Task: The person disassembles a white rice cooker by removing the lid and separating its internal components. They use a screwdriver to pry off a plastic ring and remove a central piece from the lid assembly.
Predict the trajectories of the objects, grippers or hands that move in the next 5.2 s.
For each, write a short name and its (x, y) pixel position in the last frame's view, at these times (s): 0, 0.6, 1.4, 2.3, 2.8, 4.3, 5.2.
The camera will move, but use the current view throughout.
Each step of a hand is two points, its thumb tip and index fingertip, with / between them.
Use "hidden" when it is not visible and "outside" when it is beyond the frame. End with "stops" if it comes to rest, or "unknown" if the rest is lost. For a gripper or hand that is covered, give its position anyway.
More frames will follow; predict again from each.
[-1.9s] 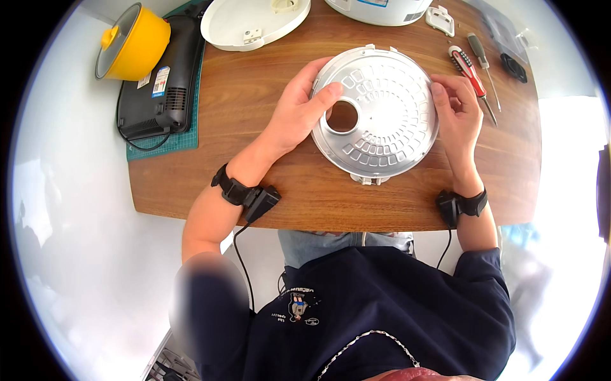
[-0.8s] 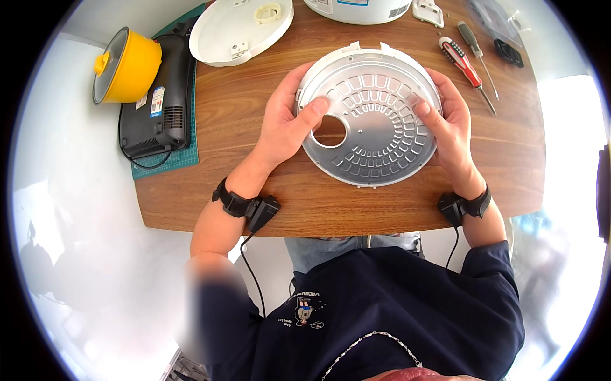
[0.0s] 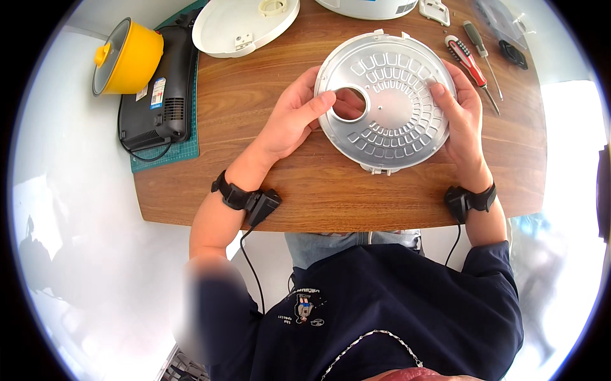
round metal inner lid with white plastic rim: (385, 102) (382, 101) (379, 99) (371, 81) (377, 95) (381, 93) (383, 94)
left hand: (333, 91)/(346, 73) (339, 100)/(346, 73) (337, 94)/(342, 74) (308, 102)/(308, 59) (303, 95)/(314, 90) (317, 100)/(296, 104) (318, 103)/(287, 103)

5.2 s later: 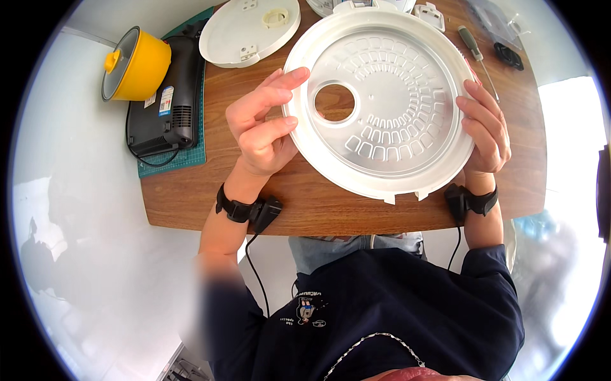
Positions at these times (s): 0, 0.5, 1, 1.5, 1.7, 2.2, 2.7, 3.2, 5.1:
round metal inner lid with white plastic rim: (379, 102) (380, 102) (379, 102) (377, 107) (374, 103) (364, 84) (355, 108) (352, 109) (358, 110)
left hand: (319, 112)/(290, 112) (320, 112)/(293, 113) (320, 111)/(292, 112) (318, 107)/(288, 103) (309, 107)/(277, 86) (310, 91)/(293, 70) (311, 93)/(301, 88) (308, 94)/(298, 90) (320, 91)/(307, 86)
right hand: (442, 114)/(471, 118) (439, 113)/(469, 115) (436, 111)/(467, 113) (435, 108)/(463, 98) (442, 102)/(463, 78) (435, 98)/(434, 66) (414, 106)/(410, 85) (452, 72)/(452, 68) (319, 69)/(316, 66)

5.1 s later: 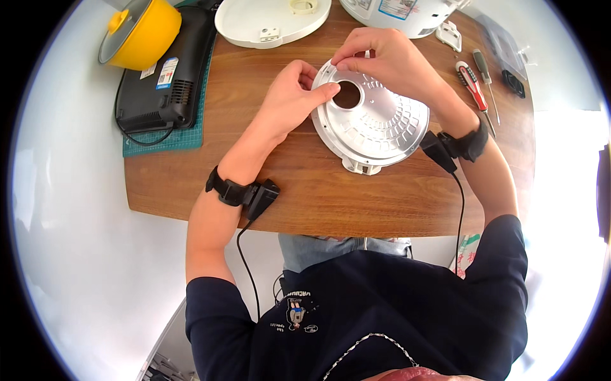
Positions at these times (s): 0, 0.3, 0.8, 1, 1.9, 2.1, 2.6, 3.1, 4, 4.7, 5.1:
round metal inner lid with white plastic rim: (372, 112) (373, 115) (373, 115) (373, 115) (370, 107) (370, 91) (369, 81) (370, 77) (372, 107) stops
stars-and-stripes handled screwdriver: (475, 91) (475, 91) (475, 91) (475, 91) (475, 91) (475, 91) (475, 91) (475, 91) (475, 91) (468, 70) (498, 65)
right hand: (344, 65)/(340, 61) (336, 67)/(333, 66) (333, 67)/(329, 64) (342, 69)/(336, 66) (370, 151)/(370, 144) (342, 135)/(343, 129) (336, 128)/(336, 123) (336, 125)/(341, 123) (447, 70)/(446, 60) (467, 77)/(468, 58) (512, 64)/(537, 42)

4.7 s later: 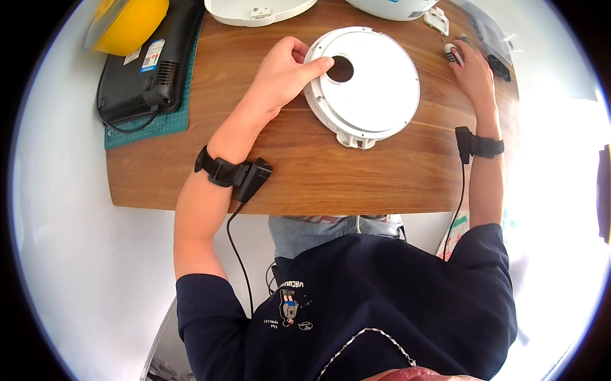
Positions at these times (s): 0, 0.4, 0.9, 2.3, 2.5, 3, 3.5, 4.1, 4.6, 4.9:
round metal inner lid with white plastic rim: (363, 84) (362, 85) (364, 87) (364, 98) (360, 98) (357, 101) (361, 96) (363, 82) stops
stars-and-stripes handled screwdriver: (454, 54) (486, 44) (358, 59) (300, 109) (275, 128) (301, 125) (318, 119) (332, 116) (333, 117) (342, 107)
right hand: (454, 60)/(455, 43) (503, 43)/(526, 26) (398, 58)/outside (355, 109)/(328, 42) (344, 103)/(295, 30) (380, 105)/(321, 76) (391, 111)/(353, 73) (402, 108)/(379, 74) (406, 102)/(380, 75) (412, 85)/(389, 54)

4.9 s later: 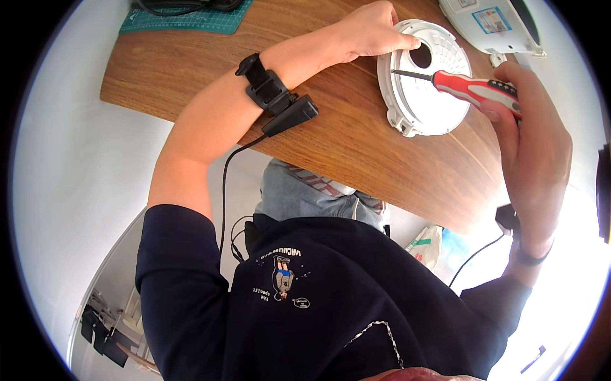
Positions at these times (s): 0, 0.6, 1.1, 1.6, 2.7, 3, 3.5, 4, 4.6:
round metal inner lid with white plastic rim: (424, 78) (423, 79) (423, 80) (432, 76) (441, 76) (435, 77) (437, 74) (437, 69) (441, 60)
stars-and-stripes handled screwdriver: (462, 88) (460, 86) (454, 91) (467, 109) (455, 154) (453, 161) (443, 163) (442, 171) (484, 108)
left hand: (416, 43)/(395, 31) (416, 43)/(396, 32) (417, 42)/(396, 30) (429, 43)/(416, 31) (433, 41)/(422, 22) (425, 34)/(416, 19) (425, 37)/(411, 17) (423, 36)/(413, 17) (414, 10)/(404, 5)
right hand: (494, 105)/(495, 72) (488, 103)/(494, 72) (479, 108)/(479, 73) (492, 143)/(494, 111) (459, 193)/(479, 169) (453, 181)/(460, 169) (455, 192)/(467, 173) (452, 189)/(443, 177) (476, 114)/(480, 102)

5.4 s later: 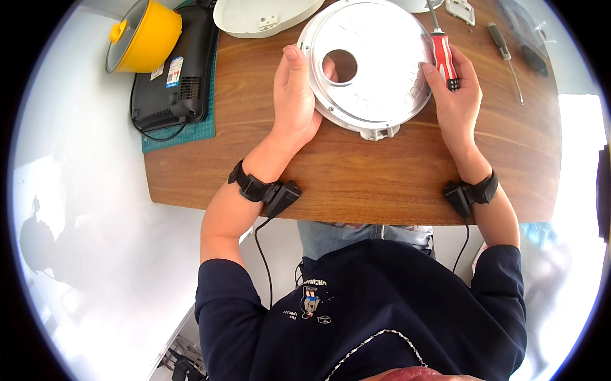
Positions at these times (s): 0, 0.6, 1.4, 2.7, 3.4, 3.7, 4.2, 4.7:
round metal inner lid with white plastic rim: (368, 65) (366, 66) (373, 73) (370, 79) (368, 80) (368, 82) stops
left hand: (287, 44)/(327, 47) (292, 43)/(326, 59) (316, 44)/(332, 54) (312, 47)/(318, 52) (312, 53)/(314, 52) (318, 56)/(313, 52) (313, 52)/(315, 55) (311, 54)/(315, 55)
right hand: (425, 64)/(441, 47) (422, 60)/(440, 41) (431, 62)/(445, 47) (433, 70)/(443, 50) (434, 77)/(443, 50) (437, 81)/(445, 51) (435, 80)/(442, 51) (432, 79)/(440, 51)

